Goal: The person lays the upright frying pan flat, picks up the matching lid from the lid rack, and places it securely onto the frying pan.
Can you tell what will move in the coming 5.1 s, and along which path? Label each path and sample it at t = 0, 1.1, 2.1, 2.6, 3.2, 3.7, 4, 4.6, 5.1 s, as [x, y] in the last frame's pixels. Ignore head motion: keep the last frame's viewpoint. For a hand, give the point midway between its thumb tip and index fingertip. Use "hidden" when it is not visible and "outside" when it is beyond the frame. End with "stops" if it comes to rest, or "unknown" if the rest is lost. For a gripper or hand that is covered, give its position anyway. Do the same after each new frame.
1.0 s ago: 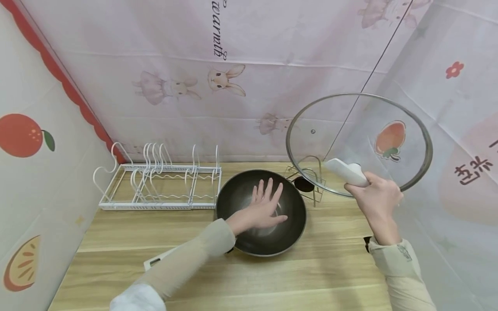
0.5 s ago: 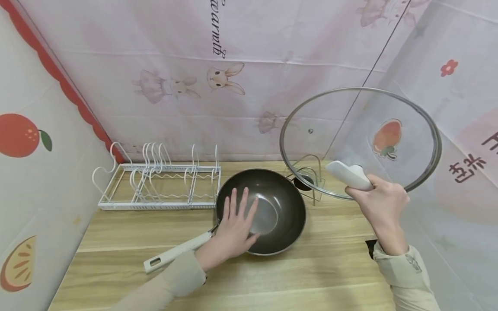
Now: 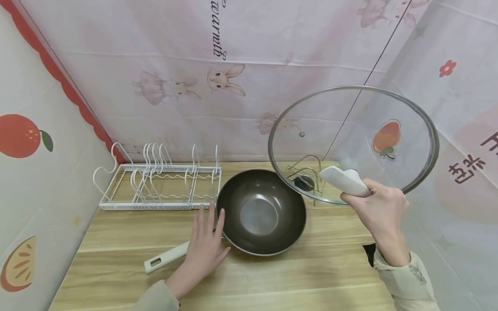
glass lid with white handle: [353, 145] [318, 155] [288, 175] [278, 189] [271, 204] [265, 208] stops
left hand: [224, 230] [201, 239] stops
right hand: [351, 196] [326, 195] [307, 201] [298, 206] [291, 214] [282, 215] [279, 215] stops

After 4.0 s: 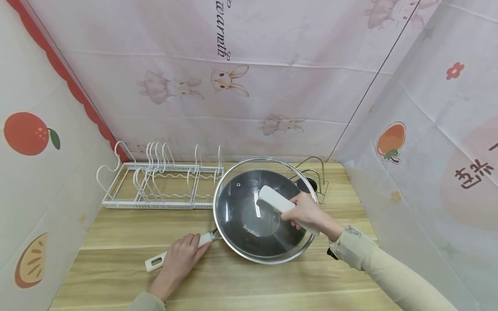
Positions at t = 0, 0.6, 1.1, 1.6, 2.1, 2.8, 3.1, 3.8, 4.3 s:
right hand: [281, 217] [279, 216] [278, 217] [276, 218] [275, 218] [274, 217] [273, 218] stops

